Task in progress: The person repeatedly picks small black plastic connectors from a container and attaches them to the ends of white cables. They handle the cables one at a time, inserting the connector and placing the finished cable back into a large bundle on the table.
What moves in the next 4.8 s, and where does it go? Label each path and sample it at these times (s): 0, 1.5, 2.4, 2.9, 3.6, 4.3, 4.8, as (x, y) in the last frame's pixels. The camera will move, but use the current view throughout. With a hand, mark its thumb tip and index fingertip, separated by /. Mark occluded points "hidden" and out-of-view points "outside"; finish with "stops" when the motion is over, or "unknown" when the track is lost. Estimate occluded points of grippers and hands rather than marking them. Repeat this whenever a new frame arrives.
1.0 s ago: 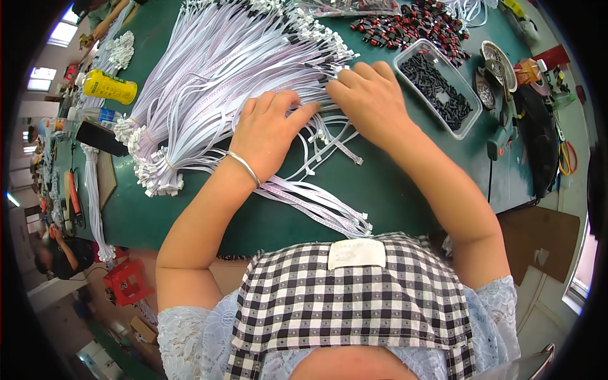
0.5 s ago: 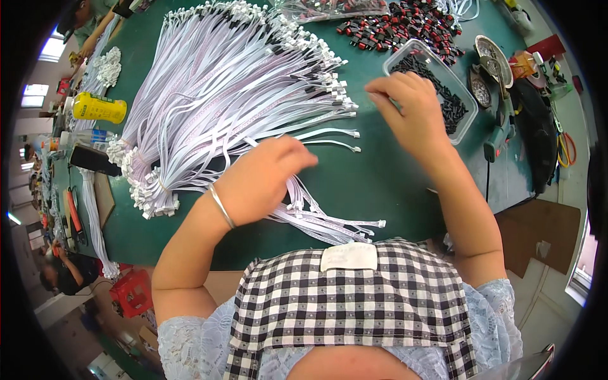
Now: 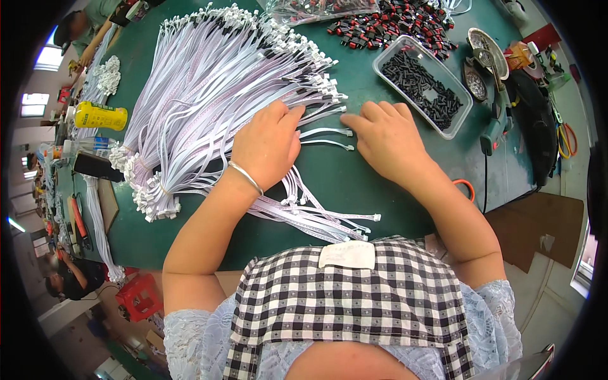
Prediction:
bunch of white cables with black sleeves: (309, 103) (317, 114) (318, 110) (319, 114) (320, 113) (322, 121) (325, 127)
left hand: (294, 134)/(301, 110) (298, 131)/(304, 118) (294, 135)/(302, 122) (298, 139)/(303, 128) (299, 139)/(304, 131) (302, 146)/(307, 137) (305, 154)/(310, 144)
right hand: (363, 134)/(349, 120) (356, 108)/(348, 106) (355, 100)/(340, 86) (357, 103)/(346, 98) (358, 97)/(353, 87) (347, 97)/(347, 97) (357, 108)/(350, 104)

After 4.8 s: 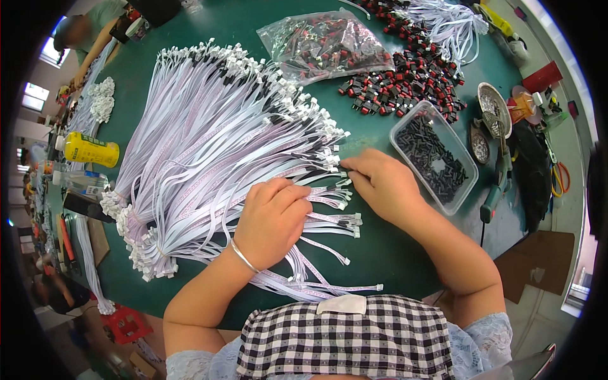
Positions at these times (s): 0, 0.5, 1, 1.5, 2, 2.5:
bunch of white cables with black sleeves: (321, 193) (322, 191) (321, 191) (321, 189) (322, 186) (316, 175)
left hand: (299, 218)/(306, 211) (300, 216)/(306, 210) (301, 215)/(307, 209) (298, 210)/(304, 204) (298, 205)/(303, 199) (291, 177)/(291, 170)
right hand: (355, 173)/(347, 166) (357, 177)/(345, 170) (353, 178)/(339, 175) (366, 193)/(358, 184) (354, 180)/(355, 174) (344, 160)/(349, 151)

